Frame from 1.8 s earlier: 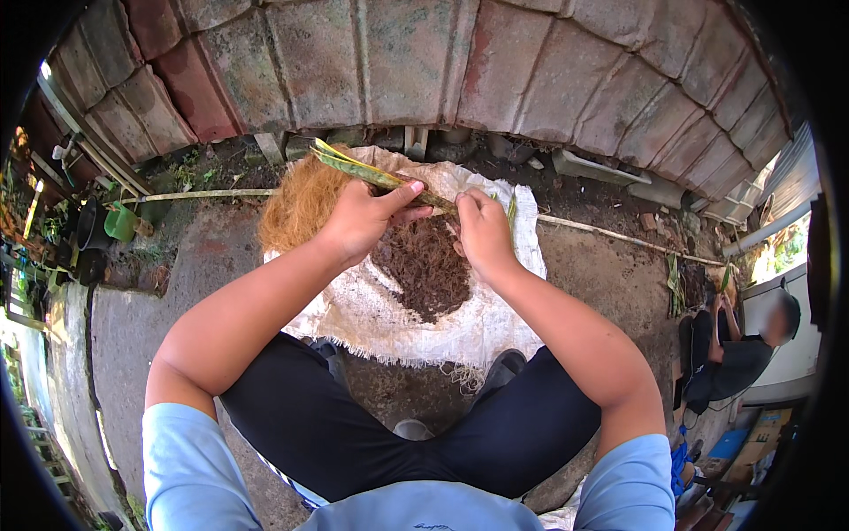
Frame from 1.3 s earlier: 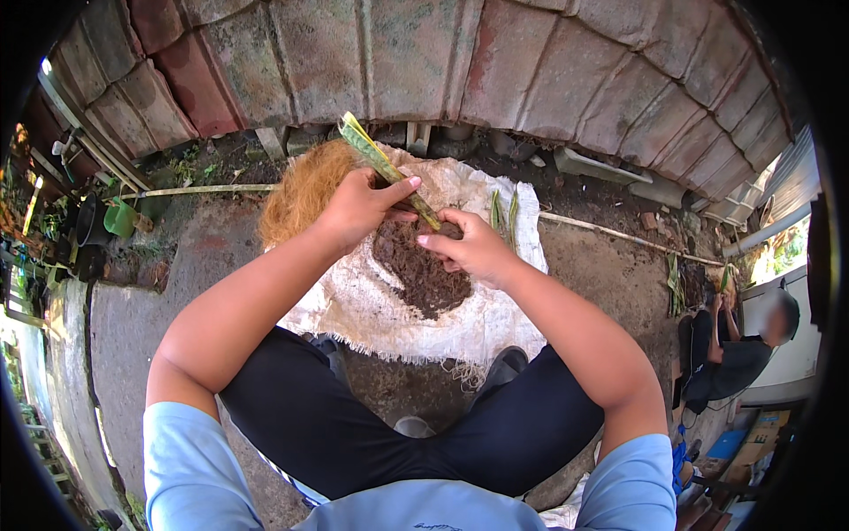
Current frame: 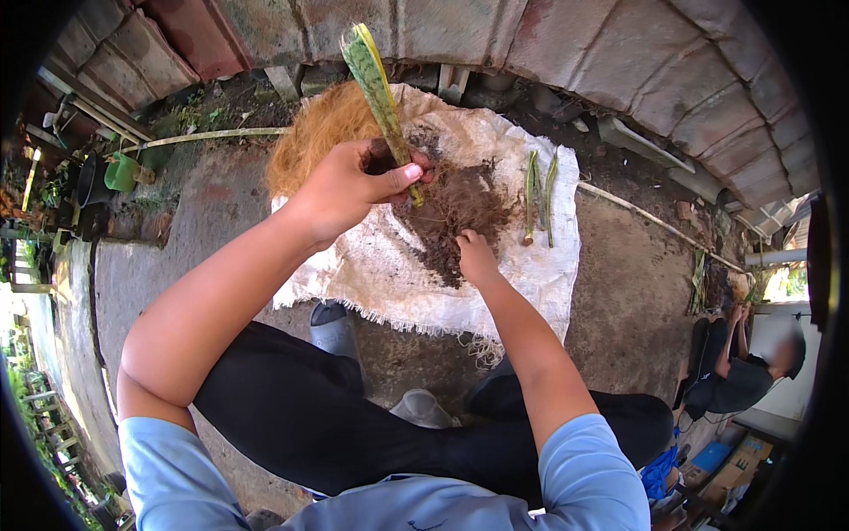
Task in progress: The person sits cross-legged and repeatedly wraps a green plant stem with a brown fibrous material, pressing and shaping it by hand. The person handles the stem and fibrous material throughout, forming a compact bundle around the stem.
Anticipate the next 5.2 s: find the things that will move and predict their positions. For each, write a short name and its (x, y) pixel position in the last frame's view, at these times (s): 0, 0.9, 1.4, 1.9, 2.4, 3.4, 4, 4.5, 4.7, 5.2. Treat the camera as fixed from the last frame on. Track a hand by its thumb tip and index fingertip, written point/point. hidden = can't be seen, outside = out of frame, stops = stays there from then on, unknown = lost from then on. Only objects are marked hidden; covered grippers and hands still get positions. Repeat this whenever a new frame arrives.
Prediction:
snake plant cutting with soil ball: (391, 130) (419, 102) (435, 79) (456, 79) (467, 89) (492, 104) (494, 99) (494, 96) (481, 88) (486, 93)
left hand: (419, 167)/(422, 166) (458, 145)/(443, 118) (459, 152)/(460, 122) (460, 178)/(481, 127) (474, 200)/(495, 149) (498, 187)/(501, 170) (498, 180)/(494, 164) (505, 176)/(506, 167) (497, 165)/(499, 156) (498, 186)/(500, 161)
right hand: (463, 254)/(459, 239) (466, 237)/(469, 221) (497, 183)/(500, 174) (508, 178)/(504, 159) (511, 185)/(511, 163) (510, 197)/(503, 179) (509, 187)/(501, 167) (520, 182)/(515, 164) (525, 173)/(520, 151) (522, 181)/(519, 162)

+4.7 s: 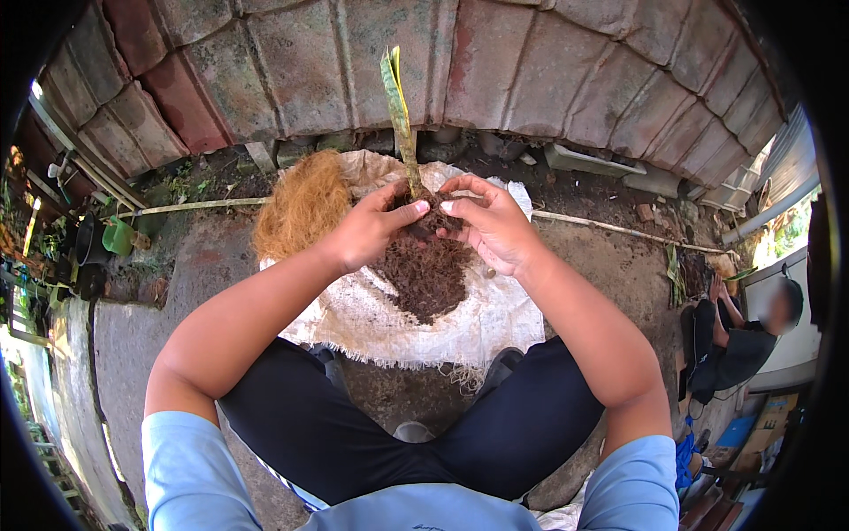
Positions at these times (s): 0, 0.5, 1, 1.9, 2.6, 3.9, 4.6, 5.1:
snake plant cutting with soil ball: (406, 146) (409, 149) (421, 153) (372, 142) (411, 149) (386, 152) stops
left hand: (424, 202)/(430, 196) (426, 217)/(430, 200) (436, 224)/(435, 195) (400, 200)/(403, 185) (424, 205)/(428, 198) (415, 199)/(418, 194) (411, 187)/(425, 194) (409, 187)/(417, 188)
right hand: (448, 204)/(443, 189) (447, 211)/(444, 197) (446, 215)/(446, 207) (461, 254)/(457, 235) (429, 224)/(435, 209) (448, 199)/(432, 198) (444, 192)/(426, 189) (428, 204)/(416, 210)

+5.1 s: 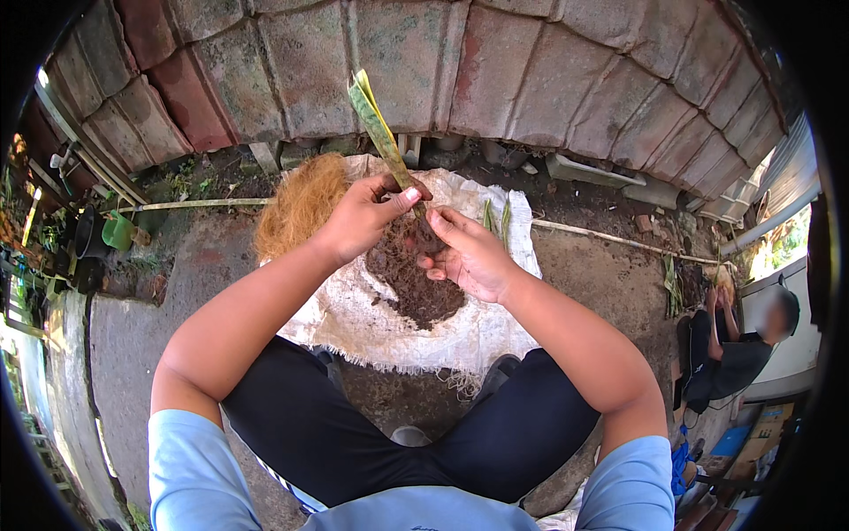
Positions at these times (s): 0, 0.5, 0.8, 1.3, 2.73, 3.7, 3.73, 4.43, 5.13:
snake plant cutting with soil ball: (394, 162) (388, 168) (391, 167) (384, 183) (385, 185) (438, 225) (439, 222) (446, 233) (435, 238)
left hand: (417, 193)/(425, 194) (425, 202)/(429, 202) (425, 202)/(425, 204) (430, 200)/(429, 197) (413, 193)/(419, 201) (435, 236)/(432, 210) (431, 236)/(427, 213) (407, 251)/(410, 235) (424, 237)/(400, 263)
right hand: (436, 211)/(422, 216) (426, 227)/(427, 222) (425, 232)/(426, 224) (448, 203)/(443, 211) (437, 227)/(434, 205) (468, 208)/(469, 217) (466, 208)/(469, 217) (464, 202)/(468, 225) (455, 206)/(466, 217)

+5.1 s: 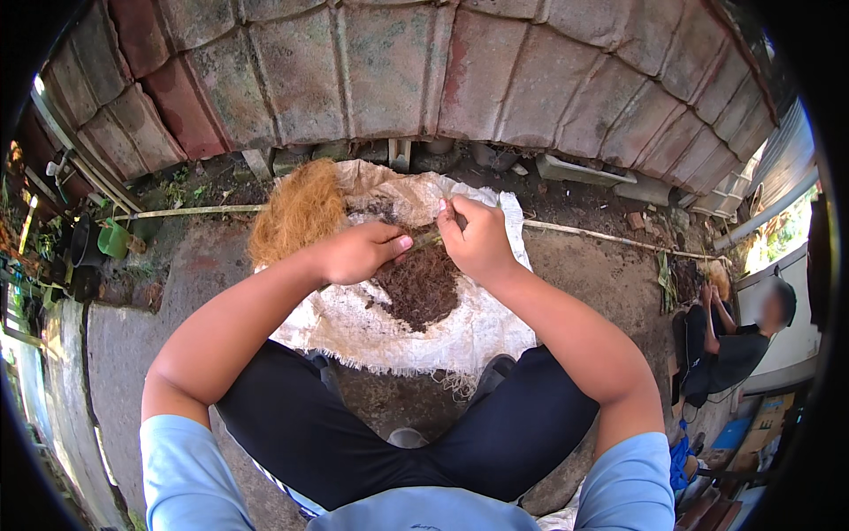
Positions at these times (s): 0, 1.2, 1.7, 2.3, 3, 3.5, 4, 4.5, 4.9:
snake plant cutting with soil ball: (423, 240) (426, 243) (416, 228) (412, 220) (408, 223) (413, 226) (417, 228) (407, 232) (414, 242)
left hand: (413, 239)/(390, 265) (413, 243)/(393, 267) (407, 241)/(397, 233) (406, 233)/(400, 218) (397, 239)/(401, 219) (401, 242)/(404, 219) (404, 241)/(408, 221) (394, 239)/(398, 225) (400, 247)/(395, 244)
right hand: (442, 208)/(454, 218) (445, 241)/(451, 225) (444, 223)/(438, 212) (445, 217)/(442, 209) (459, 221)/(433, 217) (453, 225)/(431, 223) (443, 221)/(441, 216) (430, 230)/(430, 235) (436, 220)/(443, 240)

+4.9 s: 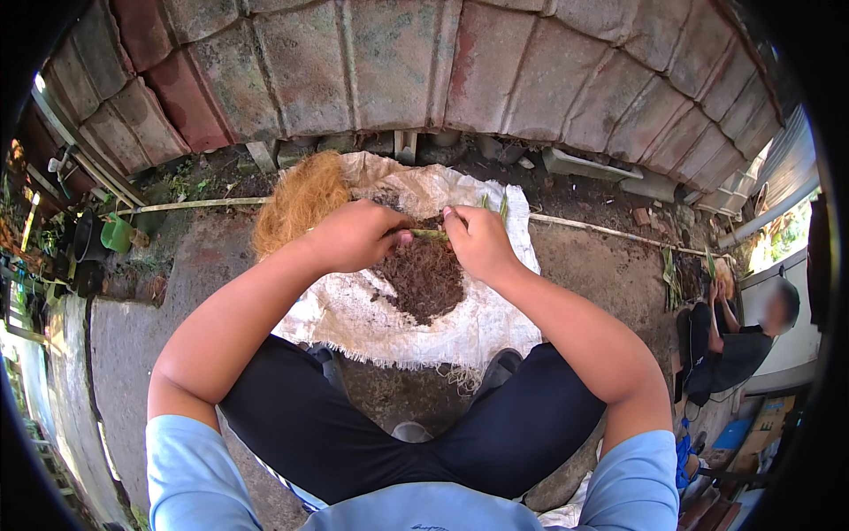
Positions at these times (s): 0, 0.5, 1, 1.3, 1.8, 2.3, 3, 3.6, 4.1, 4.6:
snake plant cutting with soil ball: (422, 234) (399, 247) (411, 193) (399, 179) (371, 162) (377, 156) (400, 138) (392, 139) (390, 135) (400, 140)
left hand: (408, 239)/(403, 236) (371, 242)/(359, 227) (386, 187)/(355, 173) (409, 209)/(407, 216) (373, 190)/(382, 192) (378, 184)/(384, 187) (421, 210)/(418, 187) (419, 207)/(426, 192) (425, 217)/(423, 196) (425, 239)/(432, 202)
right hand: (444, 212)/(451, 232) (418, 261)/(429, 265) (410, 253)/(413, 252) (410, 237)/(392, 226) (426, 256)/(424, 256) (419, 293)/(419, 280) (442, 229)/(442, 220) (458, 212)/(447, 197) (455, 202)/(450, 197) (456, 217)/(444, 196)

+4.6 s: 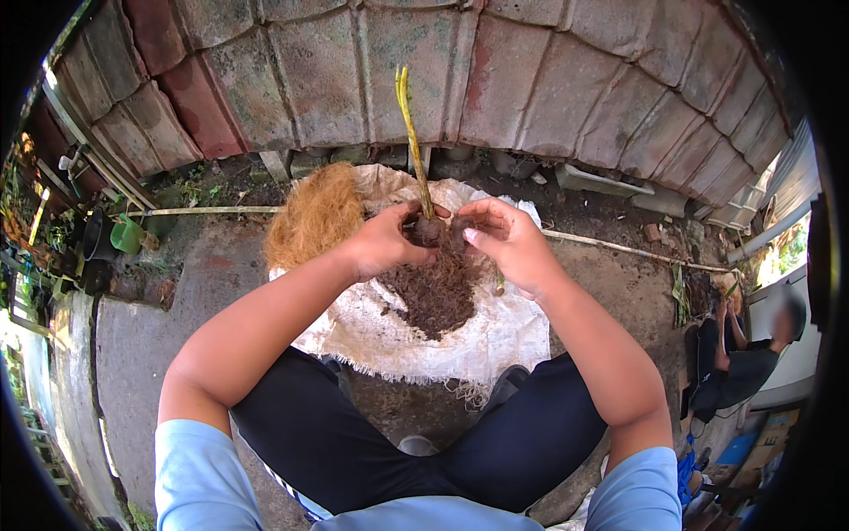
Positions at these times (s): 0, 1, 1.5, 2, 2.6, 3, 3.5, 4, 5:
snake plant cutting with soil ball: (415, 157) (448, 152) (442, 149) (433, 151) (448, 154) (434, 146) (451, 151) (393, 143) (430, 159)
left hand: (438, 257)/(445, 219) (451, 228)/(442, 211) (446, 229)/(442, 211) (435, 225)/(447, 214) (445, 231)/(460, 218) (443, 219)/(459, 210) (437, 228)/(457, 217) (400, 208)/(408, 208) (432, 220)/(458, 202)
right hand: (469, 236)/(458, 214) (458, 230)/(462, 220) (459, 239)/(459, 223) (458, 237)/(454, 222) (455, 246)/(462, 231) (459, 238)/(471, 220) (464, 248)/(477, 233) (485, 265)/(488, 251) (449, 226)/(427, 226)

